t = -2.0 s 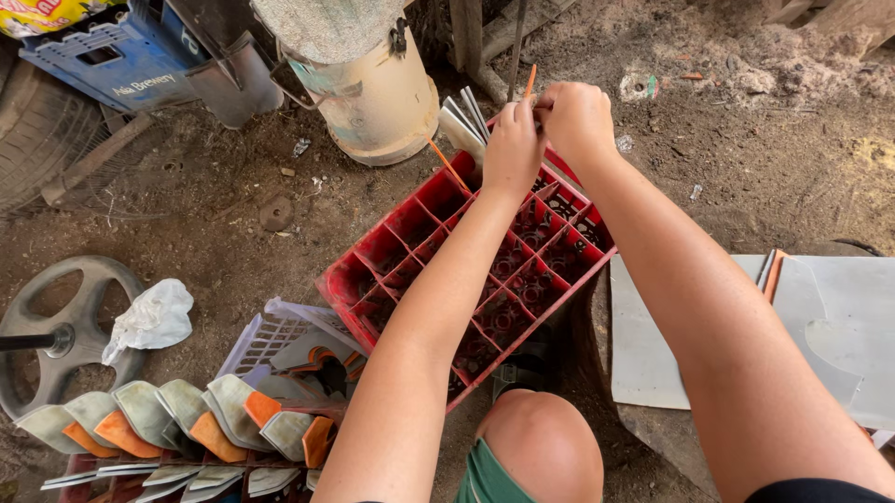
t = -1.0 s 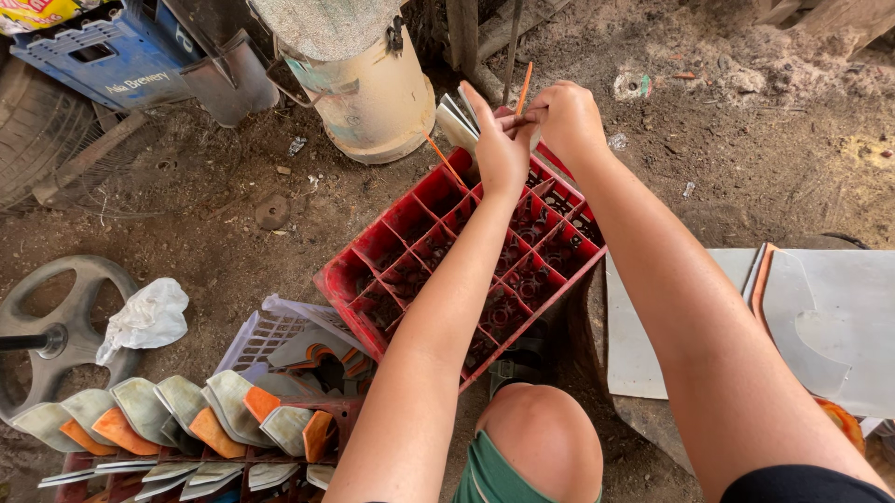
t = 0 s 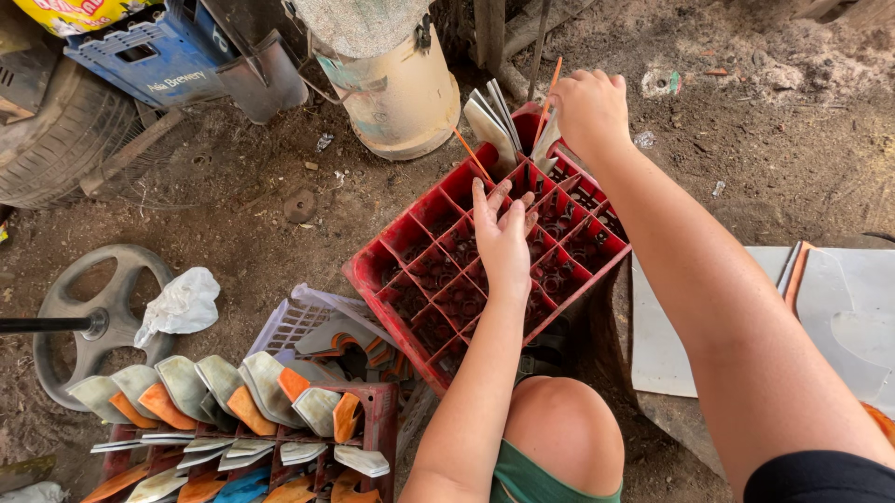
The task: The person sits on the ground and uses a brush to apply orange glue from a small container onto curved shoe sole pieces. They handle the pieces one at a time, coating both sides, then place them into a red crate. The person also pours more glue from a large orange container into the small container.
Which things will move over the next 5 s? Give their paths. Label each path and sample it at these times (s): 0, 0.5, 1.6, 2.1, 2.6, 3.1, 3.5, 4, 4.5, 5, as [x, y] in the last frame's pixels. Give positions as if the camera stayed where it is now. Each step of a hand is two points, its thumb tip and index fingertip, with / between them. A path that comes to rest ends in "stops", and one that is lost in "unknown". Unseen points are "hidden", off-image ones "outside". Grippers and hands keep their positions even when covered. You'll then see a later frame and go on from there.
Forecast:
curved orange sole piece: [796, 277] [796, 277] [796, 277] [746, 365] [801, 440] outside [858, 488] [856, 494] outside outside
glue toothbrush: hidden hidden hidden outside outside [802, 438] [806, 443] outside outside [827, 437]
bunch of grey sole pieces: [548, 137] [548, 137] [554, 134] [538, 172] stops
left hand: [517, 204]/[477, 181] [519, 205]/[480, 178] [543, 160]/[535, 114] [745, 338]/[742, 275] [731, 386]/[745, 360] [713, 415]/[733, 393] [742, 414]/[756, 390] [732, 407]/[752, 390] [772, 440]/[791, 440] [772, 434]/[791, 434]
right hand: [553, 98]/[556, 101] [554, 94]/[561, 91] [631, 87]/[636, 85] [679, 345]/[711, 345] [791, 384]/[763, 372] outside/[864, 487] outside/[868, 501] outside outside outside

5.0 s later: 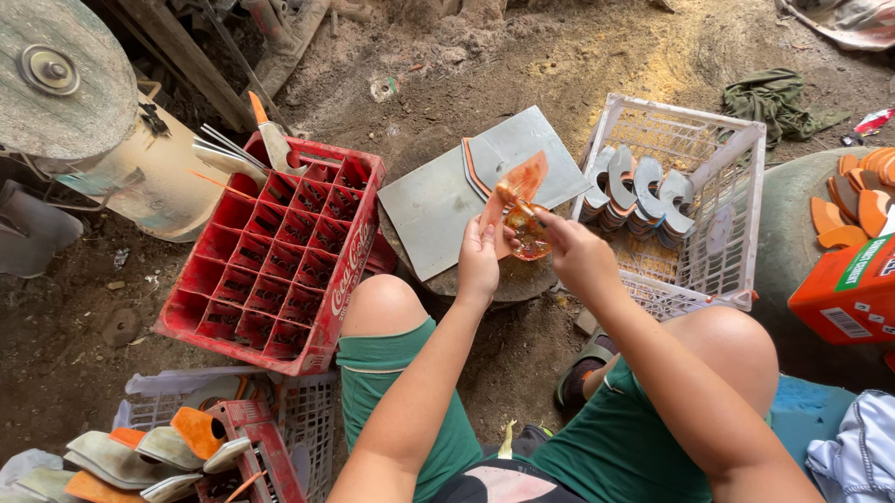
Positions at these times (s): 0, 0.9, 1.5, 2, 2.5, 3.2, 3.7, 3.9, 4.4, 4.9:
curved orange sole piece: [501, 200] [492, 193] [498, 197] [501, 199] [501, 201] [492, 201] [495, 203] [506, 206] [483, 198] [490, 175]
glue toothbrush: [529, 211] [536, 207] [577, 189] [549, 202] [533, 211] [521, 216] [521, 223] [536, 202] [521, 216] [549, 233]
left hand: [492, 223]/[504, 218] [477, 222]/[489, 216] [479, 224]/[492, 222] [479, 225]/[492, 223] [483, 224]/[496, 224] [475, 222]/[488, 225] [472, 219]/[487, 230] [480, 220]/[489, 232] [458, 218]/[477, 225] [462, 200]/[473, 202]
right hand: [559, 228]/[549, 204] [563, 222]/[553, 203] [589, 214]/[582, 193] [571, 219]/[561, 204] [560, 233]/[548, 211] [546, 235]/[539, 217] [545, 237]/[536, 223] [550, 231]/[540, 215] [556, 234]/[546, 223] [567, 239]/[567, 238]

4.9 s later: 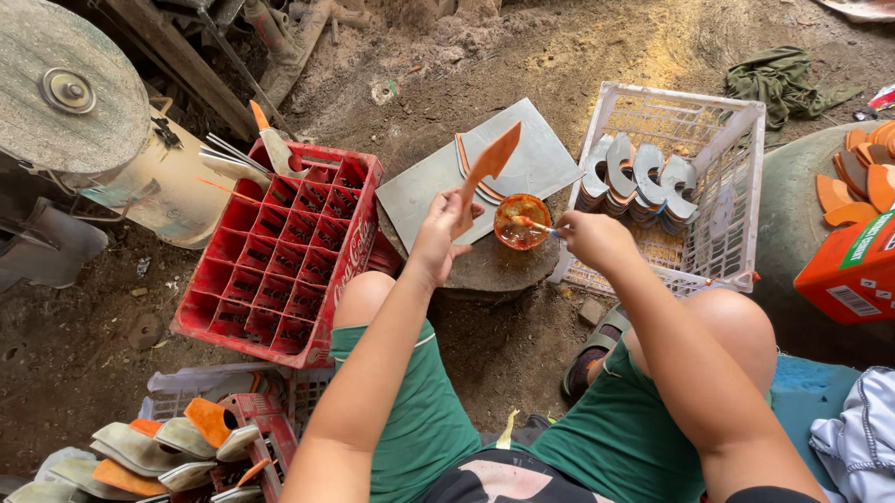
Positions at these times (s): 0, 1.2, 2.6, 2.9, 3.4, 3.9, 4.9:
curved orange sole piece: [480, 170] [495, 201] [507, 197] [488, 194] [494, 197] [496, 196] [484, 180]
glue toothbrush: [544, 228] [547, 191] [557, 184] [522, 211] [516, 226] [517, 230] [559, 181]
left hand: [454, 197]/[466, 199] [475, 250]/[474, 216] [486, 253]/[486, 219] [481, 246]/[472, 210] [482, 249]/[472, 213] [481, 247]/[467, 208] [509, 215]/[510, 197]
right hand: [560, 231]/[561, 231] [561, 217]/[553, 212] [573, 196]/[572, 193] [543, 227]/[541, 217] [537, 241]/[535, 232] [539, 242]/[533, 234] [539, 206]/[535, 218]

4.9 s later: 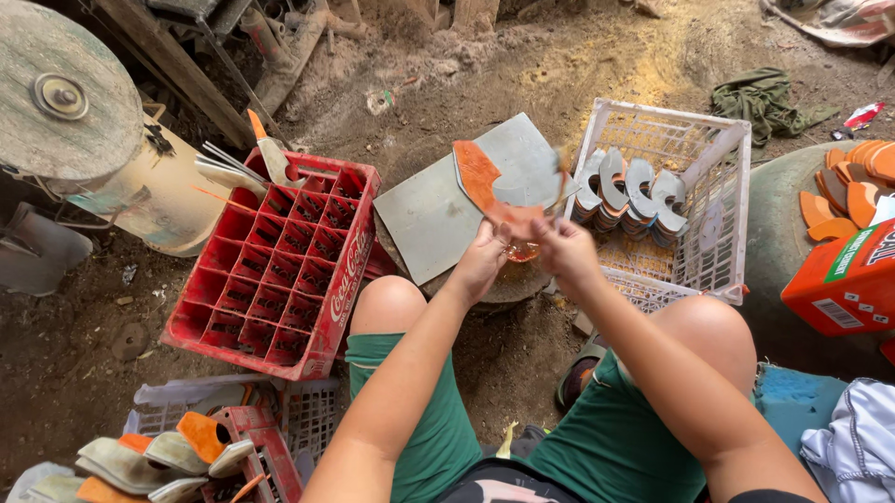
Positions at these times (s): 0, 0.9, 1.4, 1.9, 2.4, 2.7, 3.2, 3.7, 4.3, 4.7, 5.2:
curved orange sole piece: [485, 193] [500, 213] [502, 213] [511, 216] [516, 222] [521, 215] [505, 214] [516, 234] [516, 238] [514, 234] [512, 219]
glue toothbrush: [559, 196] [546, 244] [565, 217] [529, 253] [558, 231] [559, 230] [552, 219] [566, 210] [559, 224] [560, 221] [579, 202]
left hand: [509, 229]/[510, 210] [478, 258]/[473, 233] [490, 260]/[476, 237] [482, 255]/[480, 228] [481, 248]/[485, 228] [485, 249]/[489, 225] [477, 253]/[476, 231] [476, 257]/[487, 243] [471, 254]/[481, 242] [468, 252]/[479, 237] [478, 259]/[481, 229]
right hand: [539, 220]/[536, 232] [561, 253]/[568, 247] [577, 239]/[585, 231] [555, 255]/[557, 252] [561, 242]/[565, 239] [573, 235]/[579, 230] [560, 243]/[568, 238] [581, 236]/[583, 227] [573, 238]/[577, 230] [576, 237]/[580, 227] [587, 226]/[590, 215]

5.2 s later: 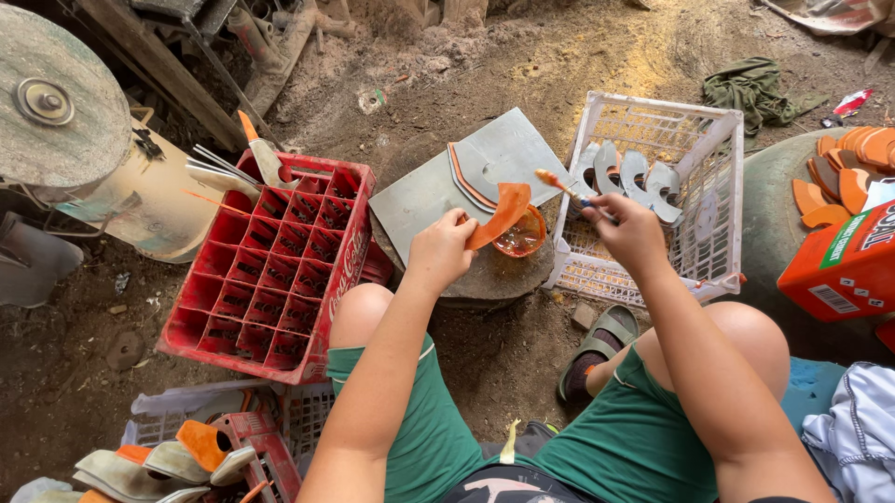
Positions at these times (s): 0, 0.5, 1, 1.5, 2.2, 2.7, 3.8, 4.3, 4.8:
curved orange sole piece: [506, 212] [503, 212] [515, 218] [506, 228] [486, 236] [494, 240] [484, 241] [472, 232] [466, 228]
glue toothbrush: [573, 194] [576, 199] [559, 214] [550, 215] [545, 216] [532, 229] [544, 228] [525, 252] [555, 202]
left hand: [473, 254]/[476, 223] [473, 257]/[472, 225] [473, 251]/[480, 228] [464, 249]/[475, 233] [489, 243]/[496, 241] [468, 234]/[508, 235] [476, 248]/[498, 249] [477, 240]/[487, 233] [457, 234]/[480, 232]
right hand: [582, 218]/[585, 206] [592, 214]/[596, 204] [572, 222]/[577, 213] [566, 231]/[569, 221] [559, 229]/[567, 229] [549, 237]/[551, 228] [553, 238]/[561, 234] [540, 260]/[547, 254] [571, 221]/[574, 218]

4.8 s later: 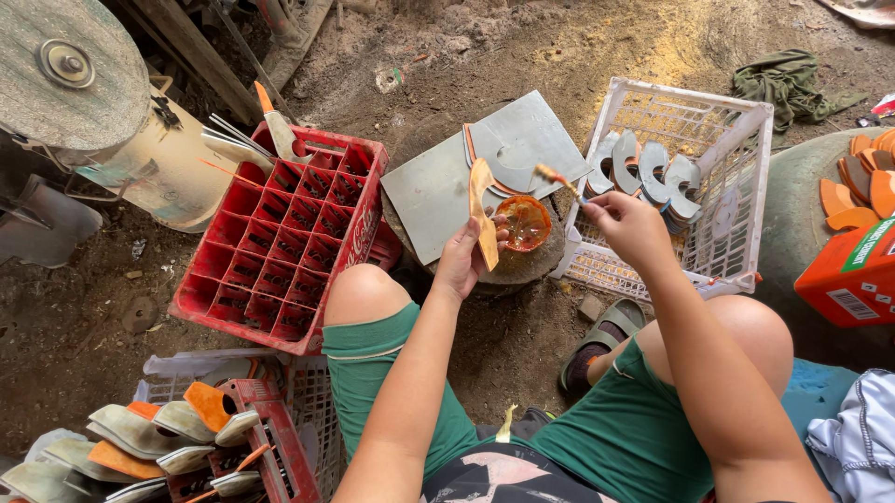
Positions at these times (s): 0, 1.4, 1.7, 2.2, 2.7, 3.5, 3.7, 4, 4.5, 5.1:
curved orange sole piece: [480, 212] [496, 210] [491, 207] [504, 219] [505, 225] [497, 217] [498, 219] [489, 218] [477, 209] [485, 222]
glue toothbrush: [572, 190] [554, 198] [551, 194] [552, 200] [558, 218] [552, 200] [561, 190] [556, 190] [557, 193] [519, 225]
left hand: [470, 218]/[494, 217] [476, 217]/[511, 212] [472, 215]/[506, 210] [480, 219]/[515, 224] [482, 219]/[516, 226] [477, 216]/[511, 224] [477, 218]/[511, 226] [469, 216]/[503, 220] [452, 215]/[492, 213] [463, 220]/[497, 228]
right hand: [588, 210]/[590, 207] [558, 211]/[564, 210] [568, 211]/[575, 209] [564, 214]/[576, 209] [579, 219]/[591, 215] [557, 212]/[564, 214] [561, 212]/[567, 214] [559, 212]/[566, 213] [565, 210]/[574, 206] [536, 223]/[544, 222]

